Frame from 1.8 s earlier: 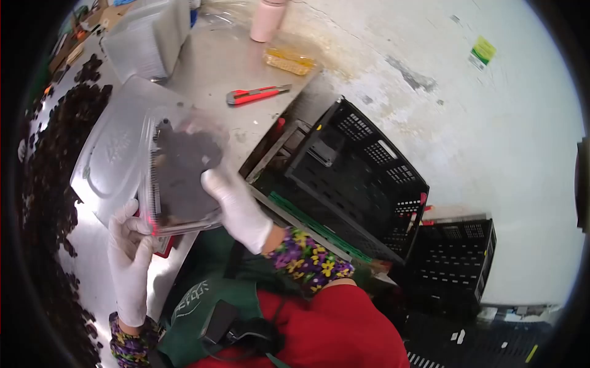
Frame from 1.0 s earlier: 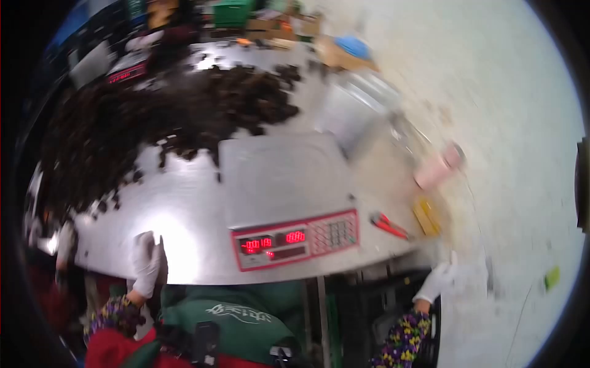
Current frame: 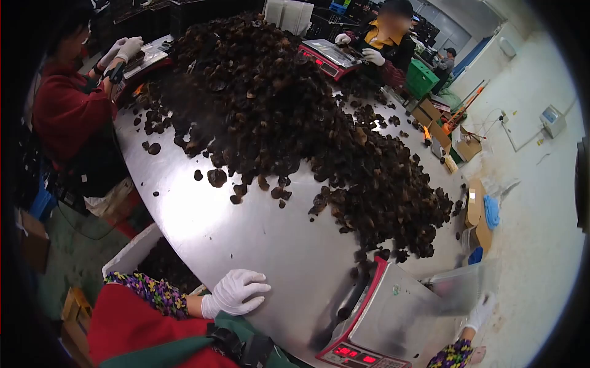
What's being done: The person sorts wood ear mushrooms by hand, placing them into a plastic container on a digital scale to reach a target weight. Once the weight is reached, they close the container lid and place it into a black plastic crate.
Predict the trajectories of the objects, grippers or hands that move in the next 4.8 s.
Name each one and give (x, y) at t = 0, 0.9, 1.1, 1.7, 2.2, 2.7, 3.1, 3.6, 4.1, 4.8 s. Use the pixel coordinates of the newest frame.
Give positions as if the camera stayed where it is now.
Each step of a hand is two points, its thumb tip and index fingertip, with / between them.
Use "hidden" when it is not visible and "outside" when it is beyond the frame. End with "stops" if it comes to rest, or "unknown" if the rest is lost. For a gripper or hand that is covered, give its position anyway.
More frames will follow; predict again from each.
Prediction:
wood ear mushroom piece: hidden hidden hidden hidden (295, 285) (294, 286) (305, 291) (381, 343) (378, 336) (378, 336)
left hand: (259, 298)/(266, 288) (328, 106)/(322, 101) (326, 137)/(322, 124) (291, 268)/(310, 251) (219, 240)/(233, 216) (205, 241)/(214, 231) (215, 245)/(218, 232) (221, 266)/(223, 243) (250, 271)/(257, 245) (240, 239)/(246, 225)
right hand: (478, 298)/(482, 298) (332, 338)/(342, 328) (277, 284)/(296, 264) (275, 290)/(297, 273) (243, 294)/(257, 274) (290, 296)/(300, 284) (291, 296)/(302, 295) (368, 353)/(380, 351) (284, 330)/(295, 320) (280, 315)/(288, 305)

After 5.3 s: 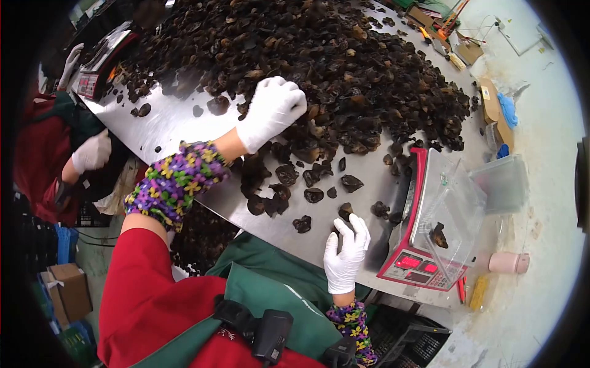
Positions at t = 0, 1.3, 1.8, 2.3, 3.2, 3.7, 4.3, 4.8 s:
handful of wood ear mushrooms: (267, 184) (260, 187) (257, 185) (260, 187) (268, 200) (271, 202) (456, 222) (448, 230)
left hand: (300, 105)/(297, 107) (234, 173)/(235, 150) (250, 166)/(247, 148) (252, 161)/(246, 125) (257, 196)/(256, 167) (279, 179)/(280, 176) (483, 195)/(478, 201) (348, 175)/(361, 160)
right hand: (332, 236)/(338, 221) (280, 211)/(292, 182) (250, 224)/(269, 177) (264, 219)/(293, 173) (263, 227)/(291, 184) (261, 218)/(285, 176) (438, 226)/(493, 201) (458, 268)/(481, 254)

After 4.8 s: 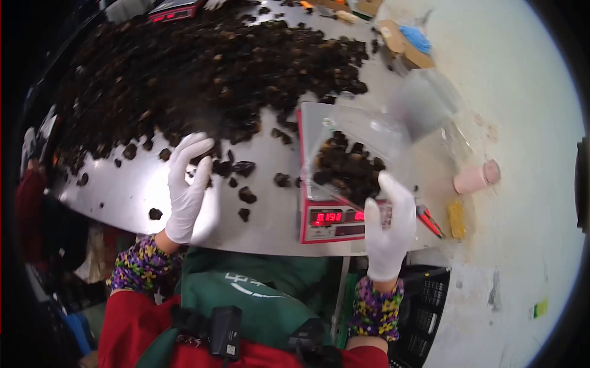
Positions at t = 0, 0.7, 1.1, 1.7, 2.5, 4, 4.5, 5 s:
wood ear mushroom piece: (247, 195) (246, 193) (250, 211) (368, 169) hidden hidden hidden hidden
left hand: (206, 161)/(209, 144) (223, 181)/(223, 152) (226, 185)/(229, 170) (222, 161)/(219, 151) (200, 112)/(213, 116) (237, 171)/(241, 161) (288, 175)/(288, 150) (313, 163)/(307, 132)
right hand: (364, 202)/(383, 176) (244, 202)/(246, 185) (247, 215)/(248, 203) (357, 187)/(367, 160) (376, 239)/(383, 227) (394, 236)/(399, 224) (421, 177)/(416, 164) (435, 143)/(417, 135)

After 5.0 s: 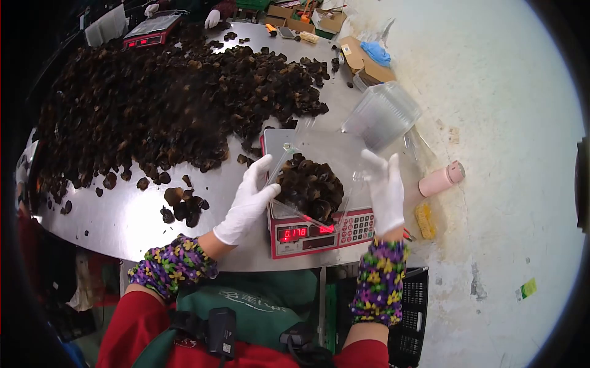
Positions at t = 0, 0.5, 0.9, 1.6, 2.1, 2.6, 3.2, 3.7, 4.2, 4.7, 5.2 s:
clear plastic clamshell container: (313, 179) (314, 188) (317, 208) (405, 308) (375, 337) (383, 336) (383, 336) (383, 336) (383, 336) hidden hidden
handful of wood ear mushrooms: (309, 189) (311, 188) (315, 206) hidden hidden hidden hidden hidden hidden hidden hidden
left hand: (275, 186)/(269, 158) (268, 198)/(268, 195) (272, 224)/(266, 221) (292, 247)/(296, 238) (189, 230)/(188, 219) (190, 235)/(193, 228) (205, 245)/(209, 242) (204, 247)/(209, 244) (204, 248)/(206, 245) (205, 253)/(207, 248) (179, 226)/(182, 219)
right hand: (388, 155)/(371, 150) (340, 226)/(338, 222) (337, 245)/(344, 242) (407, 312)/(408, 309) (356, 334)/(364, 333) (369, 308)/(370, 305) (314, 331)/(317, 332) (313, 329)/(306, 329) (306, 323)/(300, 324) (413, 199)/(412, 193) (397, 117)/(398, 113)

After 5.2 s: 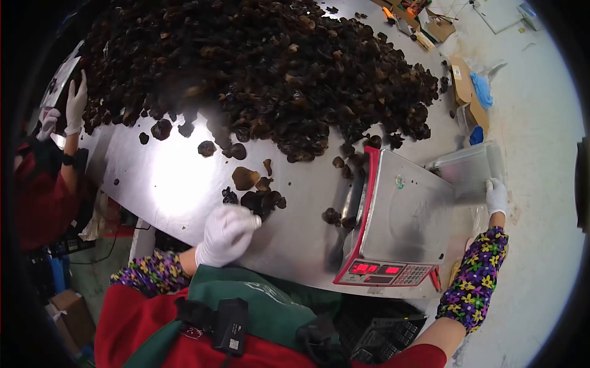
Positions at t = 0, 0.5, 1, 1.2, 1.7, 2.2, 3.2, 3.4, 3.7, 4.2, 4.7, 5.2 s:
clear plastic clamshell container: (490, 170) (522, 168) (408, 213) stops
round wood ear mushroom piece: hidden hidden hidden (317, 148) (291, 223) (301, 227) (307, 240) (399, 244) (404, 226) stops
light brown wood ear mushroom piece: (244, 178) (244, 178) (244, 178) (244, 178) (244, 178) (244, 178) (244, 178) (244, 178) (244, 178) (224, 175) (214, 198) (217, 210)
small bunch of dark mushroom pieces: hidden hidden hidden hidden hidden hidden (261, 203) (261, 203) (261, 203) (254, 200) (285, 229) (297, 218)
left hand: (246, 224)/(255, 223) (296, 153)/(296, 149) (296, 153)/(305, 146) (303, 168)/(308, 157) (273, 231)/(288, 222) (283, 243)/(281, 238) (223, 228)/(221, 226) (171, 223)/(166, 225) (192, 210)/(193, 204) (215, 185)/(217, 173) (220, 199)/(218, 192) (225, 217)/(219, 211)
right hand: (487, 180)/(489, 176) (510, 209)/(509, 207) (383, 278)/(399, 266) (324, 292)/(329, 281) (292, 237)/(296, 222) (294, 245)/(299, 236) (312, 256)/(311, 246) (383, 270)/(391, 257) (347, 264)/(346, 248) (249, 204)/(254, 196) (272, 222)/(276, 210) (295, 218)/(296, 216)

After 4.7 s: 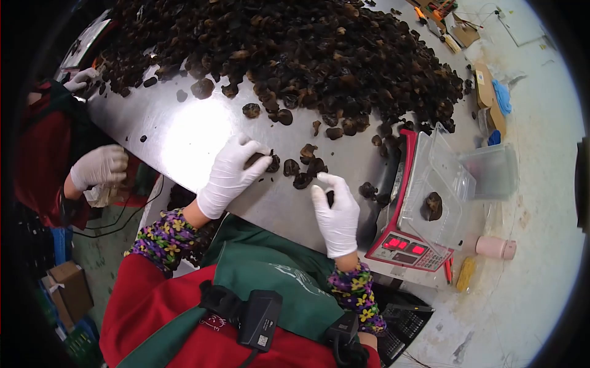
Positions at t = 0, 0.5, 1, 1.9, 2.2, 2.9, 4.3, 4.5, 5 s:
light brown wood ear mushroom piece: (255, 160) (254, 174) (265, 161) (422, 221) stops
small bunch of dark mushroom pieces: (328, 196) (339, 187) (315, 197) (437, 241) stops
handful of wood ear mushrooms: hidden hidden hidden hidden hidden (330, 113) (442, 214) stops
left hand: (266, 160)/(265, 152) (265, 181)/(260, 173) (283, 168)/(280, 171) (392, 187)/(397, 175) (353, 195)/(357, 192) (336, 113)/(335, 109) (448, 230)/(463, 218) (451, 198)/(459, 191) (299, 133)/(305, 122)
right hand: (318, 186)/(324, 176) (340, 186)/(341, 183) (305, 196)/(313, 190) (455, 249)/(464, 238) (376, 228)/(380, 220) (326, 201)/(335, 183) (440, 264)/(449, 259) (422, 264)/(431, 260) (335, 227)/(338, 219)

